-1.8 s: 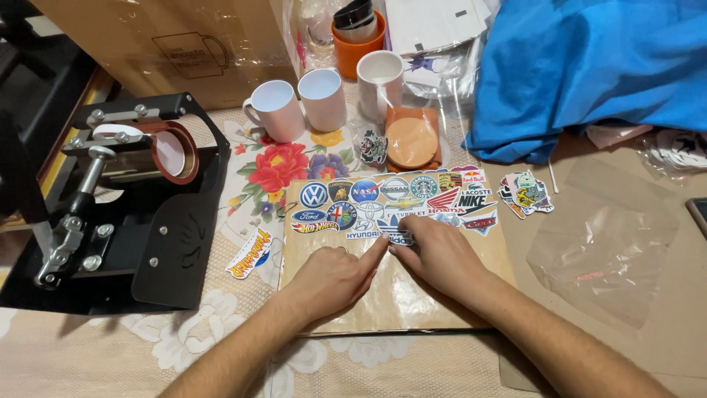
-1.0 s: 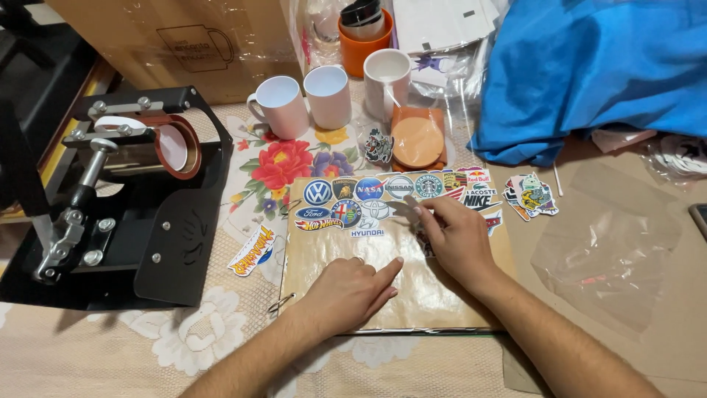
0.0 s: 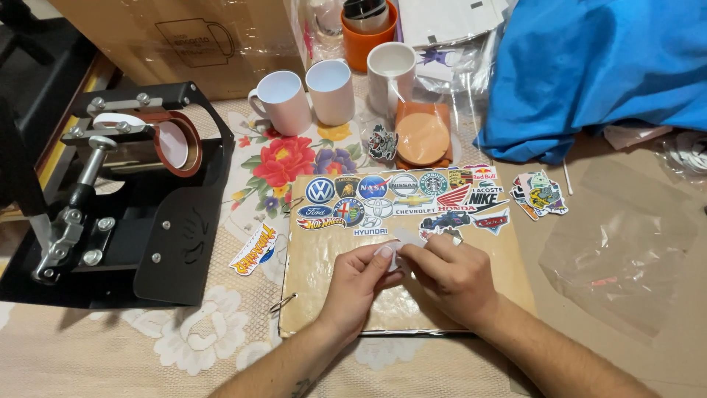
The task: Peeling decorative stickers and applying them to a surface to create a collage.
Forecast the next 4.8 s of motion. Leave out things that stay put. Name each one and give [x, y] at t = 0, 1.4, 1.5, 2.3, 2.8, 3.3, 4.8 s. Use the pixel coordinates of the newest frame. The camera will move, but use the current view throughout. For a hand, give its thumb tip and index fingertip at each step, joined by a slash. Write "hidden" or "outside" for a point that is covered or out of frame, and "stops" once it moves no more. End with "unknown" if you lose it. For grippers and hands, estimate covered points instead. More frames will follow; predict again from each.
blue Adidas sticker: [398, 248] [399, 249] [400, 249] [400, 253] [398, 250] hidden [253, 248]
left hand: [391, 251]/[403, 245] [403, 263]/[377, 217] [403, 263]/[377, 216] [398, 261]/[370, 210] [403, 264]/[372, 210] [344, 239]/[357, 230] [425, 282]/[416, 229]
right hand: [405, 256]/[402, 252] [410, 249]/[410, 255] [411, 247]/[409, 254] [420, 251]/[413, 236] [411, 254]/[412, 252] [470, 194]/[447, 199] [438, 242]/[442, 235]

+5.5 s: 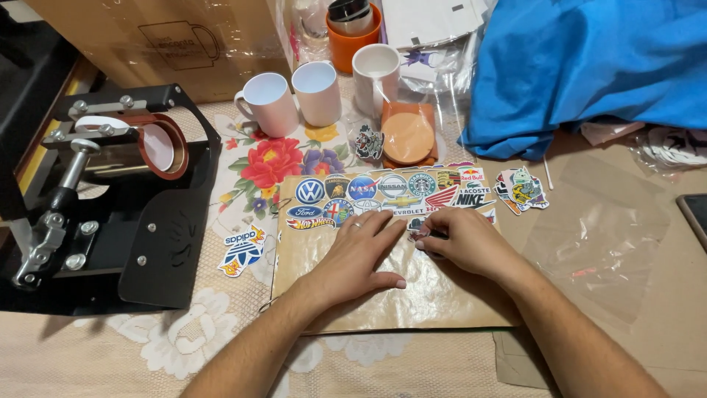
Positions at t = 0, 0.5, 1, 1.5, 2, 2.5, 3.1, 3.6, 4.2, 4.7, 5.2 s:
small red and black sticker: [418, 233] [414, 240] [398, 232] [397, 232] [399, 239] [402, 239] [398, 239] [400, 243] [399, 228] [407, 228] [509, 174]
left hand: [409, 283]/[407, 221] [388, 247]/[404, 232] [388, 224]/[396, 235] [395, 233]/[407, 241] [397, 234]/[408, 241] [390, 231]/[398, 246] [394, 234]/[408, 241] [395, 236]/[407, 251] [385, 225]/[394, 232] [406, 255]/[405, 245] [406, 248]/[409, 234]
right hand: [423, 243]/[424, 237] [422, 243]/[426, 237] [437, 227]/[424, 230] [422, 236]/[408, 228] [407, 235]/[413, 233] [419, 236]/[421, 235] [414, 240]/[402, 234] [418, 239]/[408, 242] [452, 221]/[434, 226] [441, 199]/[424, 207] [506, 170]/[517, 182]

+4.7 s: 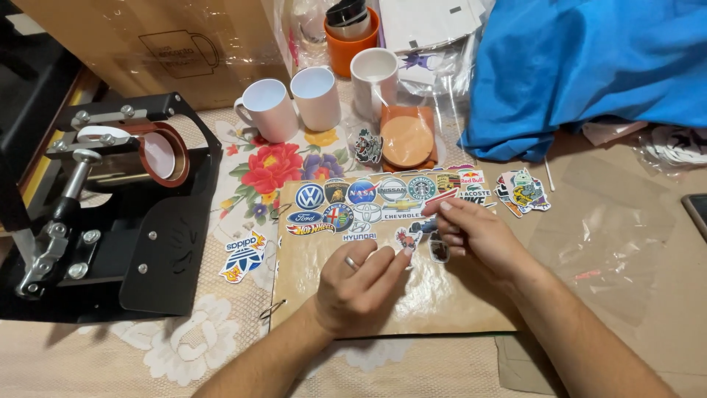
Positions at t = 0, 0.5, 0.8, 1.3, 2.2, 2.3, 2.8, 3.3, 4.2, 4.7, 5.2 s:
small red and black sticker: [407, 239] [511, 178] [505, 183] stops
small dark oblong sticker: [439, 249] [439, 249] [439, 249] [433, 249] [436, 251] [438, 252] [401, 250] [393, 239] [397, 237] [391, 229] [407, 234]
left hand: [407, 264]/[406, 254] [408, 256]/[410, 242] [427, 304]/[412, 247] [430, 307]/[416, 245] [429, 306]/[417, 243] [431, 305]/[416, 239] [394, 240]/[410, 244] [390, 236]/[401, 234] [385, 234]/[399, 239] [386, 234]/[389, 222] [398, 247]/[397, 221]
right hand: [442, 204]/[426, 213] [509, 173]/[520, 186] [488, 190]/[497, 175] [438, 267]/[443, 238] [439, 240]/[451, 244] [442, 242]/[452, 245] [422, 249]/[417, 257] [411, 238]/[407, 238] [417, 224]/[418, 227] [466, 190]/[460, 193] [408, 244]/[405, 230]

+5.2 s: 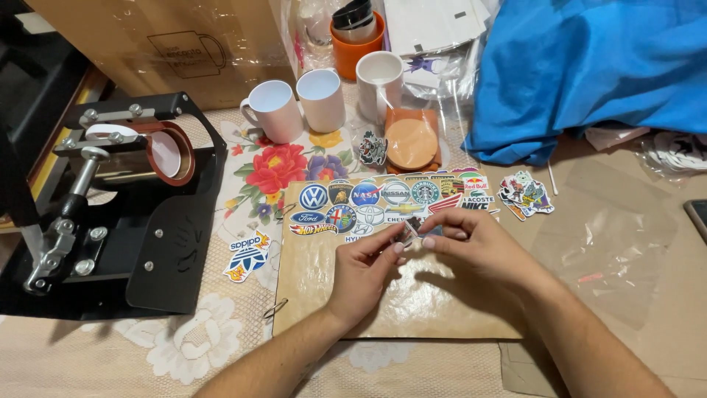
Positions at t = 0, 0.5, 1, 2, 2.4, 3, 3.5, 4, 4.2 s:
small dark oblong sticker: [411, 233] [479, 179] [505, 186] stops
left hand: [402, 247]/[401, 221] [414, 263]/[402, 215] [427, 279]/[398, 218] [428, 280]/[400, 218] [426, 280]/[399, 221] [427, 280]/[400, 221] [436, 274]/[411, 192] [452, 266]/[418, 178] [452, 265]/[417, 178]
right hand: [413, 243]/[409, 230] [488, 181]/[491, 188] [433, 243]/[430, 207] [440, 241]/[450, 222] [425, 230]/[448, 231] [426, 227]/[442, 226] [440, 216]/[455, 236] [445, 218]/[454, 229] [442, 215]/[450, 227]

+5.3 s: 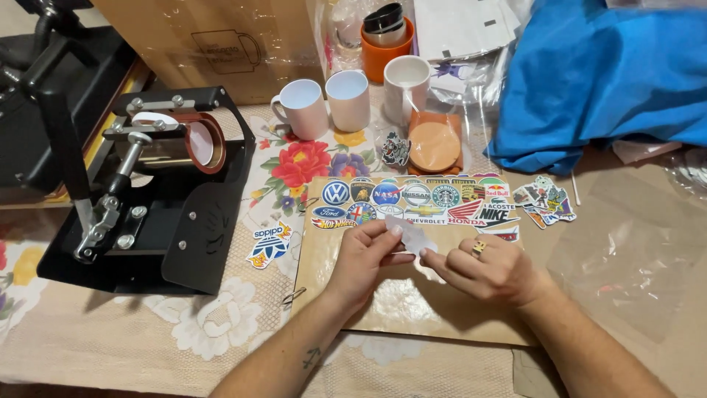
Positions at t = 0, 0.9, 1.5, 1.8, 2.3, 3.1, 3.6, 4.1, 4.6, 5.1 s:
left hand: [399, 229]/[407, 225] [401, 244]/[410, 257] [399, 241]/[406, 253] [399, 242]/[406, 253] [401, 242]/[407, 252] [396, 239]/[408, 249] [399, 243]/[409, 255] [398, 241]/[404, 258] [384, 227]/[393, 236] [418, 263]/[415, 243]
right hand: [431, 252]/[426, 253] [416, 246]/[415, 246] [416, 247]/[416, 251] [417, 245]/[417, 251] [420, 243]/[420, 251] [417, 251]/[418, 235] [426, 253]/[411, 248] [420, 263]/[414, 259] [458, 245]/[446, 247] [438, 226]/[423, 220]

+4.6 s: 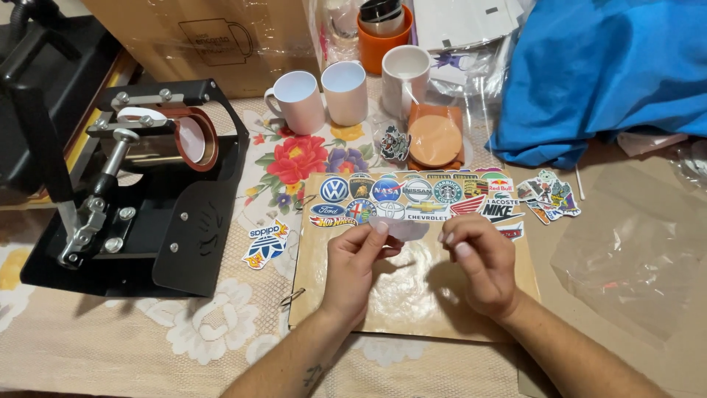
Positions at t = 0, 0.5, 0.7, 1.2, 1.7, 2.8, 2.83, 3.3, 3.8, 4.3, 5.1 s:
dark blue race car sticker: [401, 229] [427, 238] [415, 239] [385, 254] [390, 242] [397, 232] [397, 233] [391, 227] [397, 229] [503, 184] [541, 193]
orange flame Hot Wheels sticker: hidden hidden hidden hidden [278, 229] [382, 224] [382, 225] [382, 214] [380, 218] [266, 235] [272, 233]
left hand: [385, 224]/[394, 233] [422, 262]/[418, 241] [391, 249]/[381, 243] [337, 235]/[344, 230] [275, 229]/[271, 225] [366, 231]/[365, 227] [369, 232]/[367, 228] [356, 223]/[357, 224] [363, 228]/[362, 225] [252, 220]/[263, 207] [260, 222]/[258, 201]
right hand: [463, 243]/[449, 244] [440, 222]/[425, 216] [433, 222]/[416, 237] [406, 258]/[405, 256] [411, 248]/[417, 245] [417, 240]/[431, 243] [417, 240]/[431, 243] [419, 237]/[413, 228] [422, 235]/[413, 234] [535, 186]/[533, 185] [527, 213]/[534, 204]

